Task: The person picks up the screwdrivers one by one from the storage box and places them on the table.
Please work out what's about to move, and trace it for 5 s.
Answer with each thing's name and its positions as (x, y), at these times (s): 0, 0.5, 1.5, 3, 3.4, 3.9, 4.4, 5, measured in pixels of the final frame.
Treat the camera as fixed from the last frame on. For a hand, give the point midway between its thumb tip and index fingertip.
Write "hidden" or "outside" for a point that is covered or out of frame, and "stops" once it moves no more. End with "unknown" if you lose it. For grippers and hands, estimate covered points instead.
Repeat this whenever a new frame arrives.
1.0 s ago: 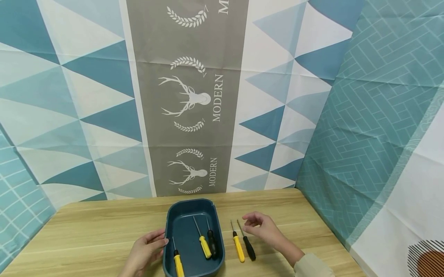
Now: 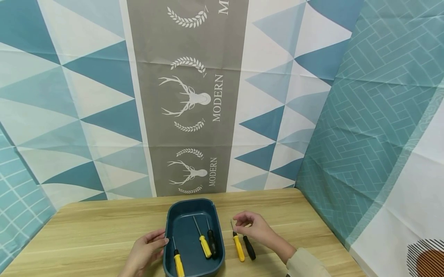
right hand: (230, 226) (227, 228) (219, 230) (206, 236) (202, 238) (196, 241) (192, 240) (187, 244)

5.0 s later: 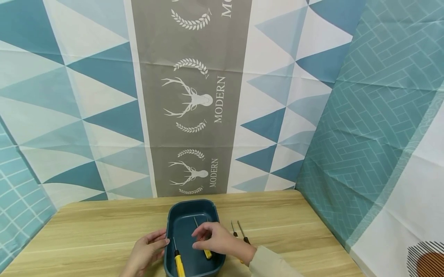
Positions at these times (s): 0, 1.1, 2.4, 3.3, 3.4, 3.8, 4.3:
right hand: (189, 244) (184, 248) (178, 254) (174, 257) stops

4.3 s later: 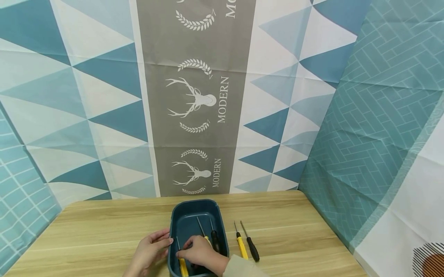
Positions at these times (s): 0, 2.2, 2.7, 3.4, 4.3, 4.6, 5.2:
yellow screwdriver with black collar: (182, 259) (183, 260) (182, 258) (185, 255) (193, 251) (195, 248) (198, 246)
right hand: (175, 256) (174, 263) (175, 260) (177, 257) (183, 252) (186, 249) (188, 246)

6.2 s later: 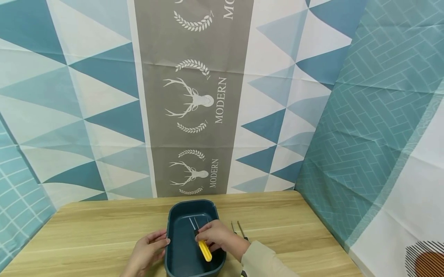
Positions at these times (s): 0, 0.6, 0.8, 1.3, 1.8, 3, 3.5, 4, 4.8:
yellow screwdriver with black collar: (201, 241) (206, 238) (208, 237) (212, 235) (215, 234) (227, 230) (230, 231) (236, 231) (242, 231)
right hand: (192, 241) (198, 238) (200, 236) (203, 235) (206, 234) (218, 229) (223, 230) (228, 229) (234, 229)

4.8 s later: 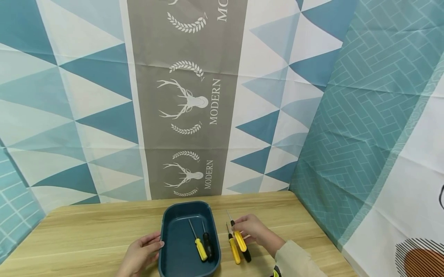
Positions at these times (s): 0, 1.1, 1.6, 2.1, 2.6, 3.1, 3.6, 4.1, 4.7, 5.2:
yellow screwdriver with black collar: (237, 232) (248, 236) (250, 237) stops
right hand: (229, 230) (242, 234) (244, 236) (246, 237) stops

